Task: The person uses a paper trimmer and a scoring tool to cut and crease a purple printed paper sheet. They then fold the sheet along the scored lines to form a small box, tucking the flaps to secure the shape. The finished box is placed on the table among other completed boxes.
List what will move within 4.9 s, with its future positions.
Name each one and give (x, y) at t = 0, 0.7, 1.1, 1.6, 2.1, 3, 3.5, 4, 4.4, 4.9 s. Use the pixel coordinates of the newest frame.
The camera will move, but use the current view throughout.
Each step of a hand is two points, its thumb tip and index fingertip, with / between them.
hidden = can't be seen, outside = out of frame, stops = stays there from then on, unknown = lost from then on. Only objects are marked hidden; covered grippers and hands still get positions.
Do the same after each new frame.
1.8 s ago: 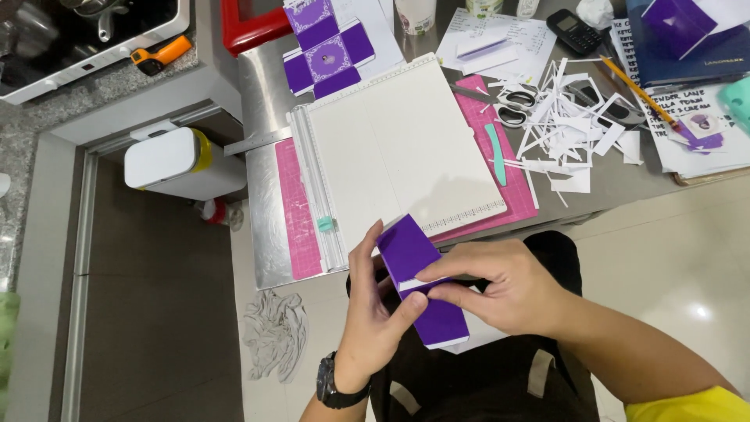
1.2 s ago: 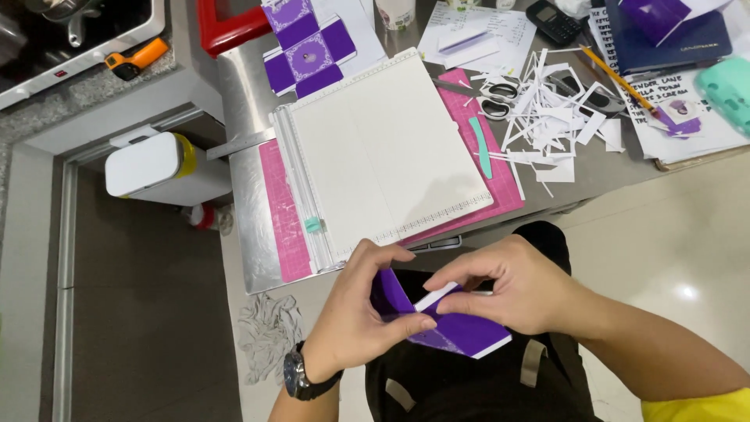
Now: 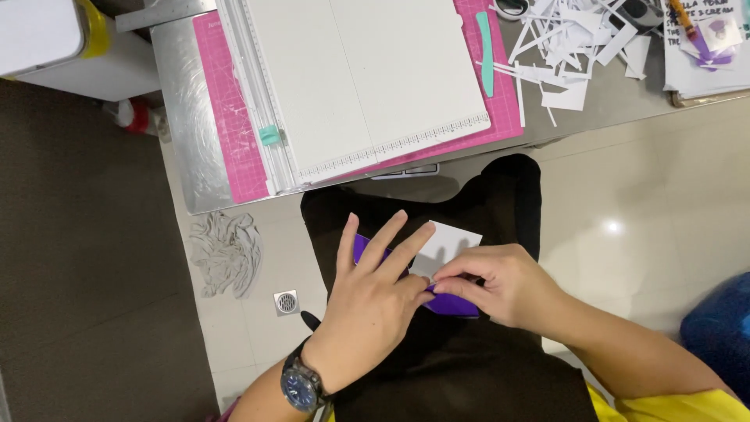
purple printed paper box template: (431, 279) (428, 268) (430, 264) (412, 234) (423, 259) (459, 289) (456, 294) (452, 297) (442, 272) (436, 271)
left hand: (433, 290)/(422, 292) (435, 274)/(431, 270) (420, 256)/(404, 209) (396, 267)/(371, 221) (414, 297)/(402, 270) (438, 306)/(435, 285) (438, 304)/(439, 285) (439, 305)/(443, 298) (393, 284)/(402, 272) (416, 287)/(412, 245)
right hand: (438, 290)/(434, 284) (450, 294)/(440, 244) (452, 259)/(430, 239) (420, 254)/(416, 216) (430, 289)/(415, 264) (445, 304)/(449, 282) (447, 301)/(452, 292) (448, 301)/(456, 301) (494, 285)/(469, 212) (458, 283)/(448, 257)

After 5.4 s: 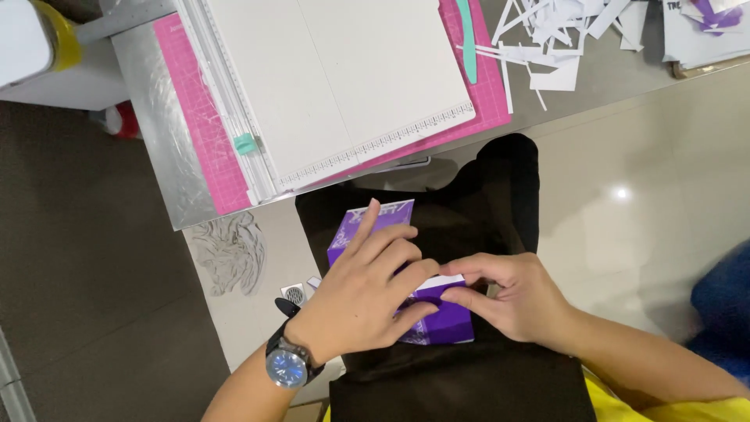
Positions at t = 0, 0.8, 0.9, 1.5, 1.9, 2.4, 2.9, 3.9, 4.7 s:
purple printed paper box template: (422, 299) (426, 300) (426, 300) (420, 295) (415, 265) (407, 289) (383, 288) (372, 294) (355, 298)
left hand: (438, 305)/(433, 273) (435, 300)/(412, 292) (434, 301)/(414, 295) (428, 298)/(407, 286) (422, 273)/(407, 220) (391, 288)/(384, 235) (385, 330)/(378, 309) (381, 346)/(371, 325) (373, 338)/(366, 324)
right hand: (447, 297)/(442, 272) (440, 297)/(435, 285) (440, 300)/(434, 288) (441, 313)/(427, 262) (438, 273)/(422, 244) (404, 283)/(403, 256) (397, 331)/(376, 302) (388, 327)/(385, 316) (383, 323)/(384, 311)

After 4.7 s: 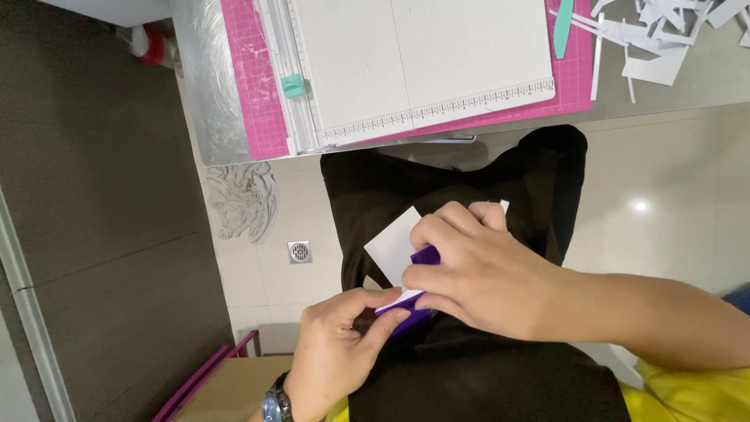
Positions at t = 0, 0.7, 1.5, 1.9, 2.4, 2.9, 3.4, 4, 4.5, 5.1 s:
purple printed paper box template: (402, 272) (399, 273) (364, 227) (409, 224) outside outside outside (388, 20) (370, 14) (348, 22)
left hand: (405, 314)/(400, 299) (396, 312)/(401, 299) (393, 278)/(389, 253) (359, 297)/(385, 277) (416, 91)/(414, 34) (360, 143)/(335, 105) (313, 68)/(218, 15) (361, 44)/(372, 30) (265, 30)/outside (273, 36)/outside
right hand: (417, 300)/(421, 288) (412, 301)/(430, 291) (412, 261)/(421, 245) (410, 282)/(448, 282) (555, 133)/(619, 85) (567, 144)/(611, 115) (517, 147)/(536, 119) (556, 159)/(566, 134) (532, 143)/(518, 113) (674, 138)/(663, 126)

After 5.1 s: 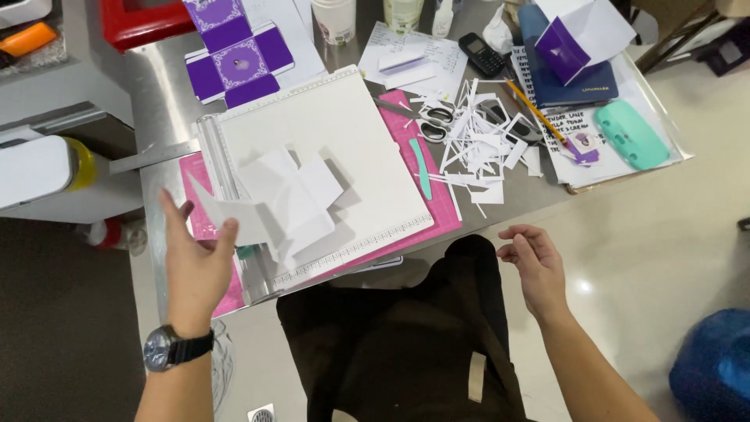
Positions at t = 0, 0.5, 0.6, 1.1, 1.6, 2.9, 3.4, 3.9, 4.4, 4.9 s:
purple printed paper box template: (281, 209) (306, 195) (308, 193) (249, 171) (200, 169) (277, 174) (278, 226) (299, 235) (329, 220) (353, 251)
left hand: (228, 226)/(153, 191) (217, 195)/(235, 177) (238, 204)/(248, 188) (199, 193)/(203, 192) (177, 201)/(171, 207) (230, 149)/(243, 141) (233, 156)/(242, 128) (243, 167)/(256, 160) (248, 176)/(271, 155) (325, 247)/(322, 237)
right hand: (520, 238)/(511, 231) (460, 256)/(456, 248) (466, 259)/(461, 252) (467, 272)/(460, 267) (480, 232)/(473, 228) (433, 217)/(420, 213) (438, 228)/(425, 222) (383, 240)/(379, 231) (406, 210)/(400, 200) (402, 229)/(391, 222)

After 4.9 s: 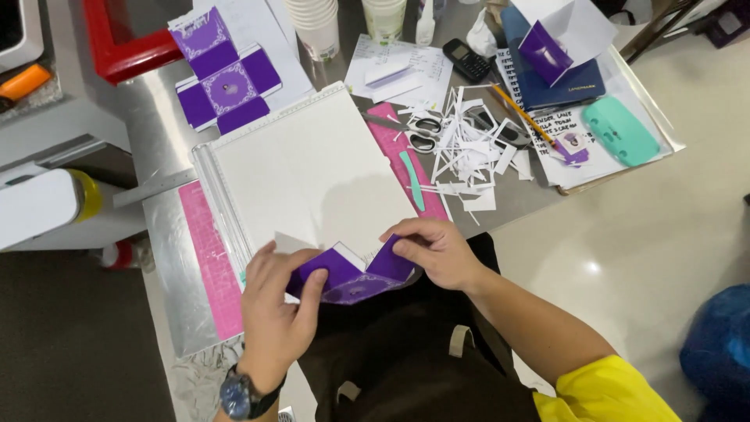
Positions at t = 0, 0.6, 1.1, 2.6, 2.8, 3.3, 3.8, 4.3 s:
purple printed paper box template: (349, 274) (243, 249) (250, 265) (280, 219) stops
left hand: (322, 274)/(319, 263) (225, 265)/(229, 258) (249, 276)/(230, 274) (315, 267)/(316, 266) (336, 280)/(320, 261) (425, 275)/(433, 247) (480, 257)/(493, 215) (481, 260)/(493, 215)
right hand: (397, 245)/(386, 238) (540, 152)/(534, 151) (469, 214)/(465, 209) (486, 175)/(490, 152) (475, 183)/(478, 142) (520, 171)/(515, 146) (513, 177)/(524, 167) (507, 181)/(526, 163)

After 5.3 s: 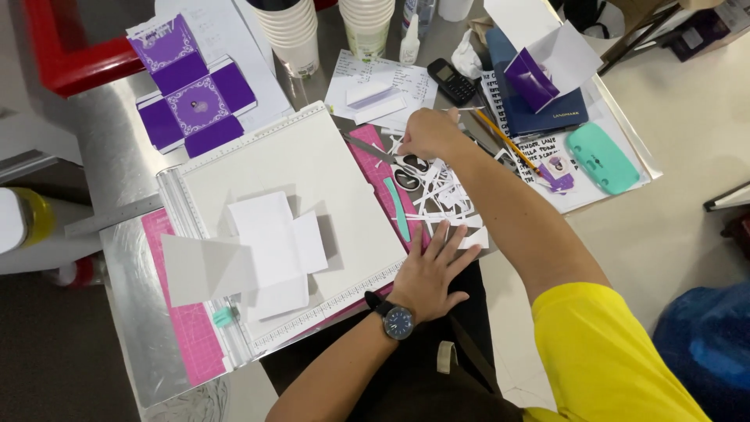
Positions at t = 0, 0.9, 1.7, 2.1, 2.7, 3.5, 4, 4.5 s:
small white paper scrap: (401, 147) (423, 138) (445, 221) (439, 272) (432, 238) (393, 261) stops
left hand: (468, 296)/(480, 245) (415, 169)/(397, 151) (435, 227)/(441, 229) (428, 280)/(431, 286) (376, 286)/(388, 285) (316, 334)/(330, 332) (301, 347)/(311, 341) (297, 354)/(312, 347)
right hand: (402, 151)/(409, 149) (428, 147)/(422, 132) (467, 184)/(442, 199) (467, 252)/(448, 256) (428, 247)/(429, 240) (400, 267)/(401, 251) (491, 116)/(488, 112) (409, 30)/(423, 7)

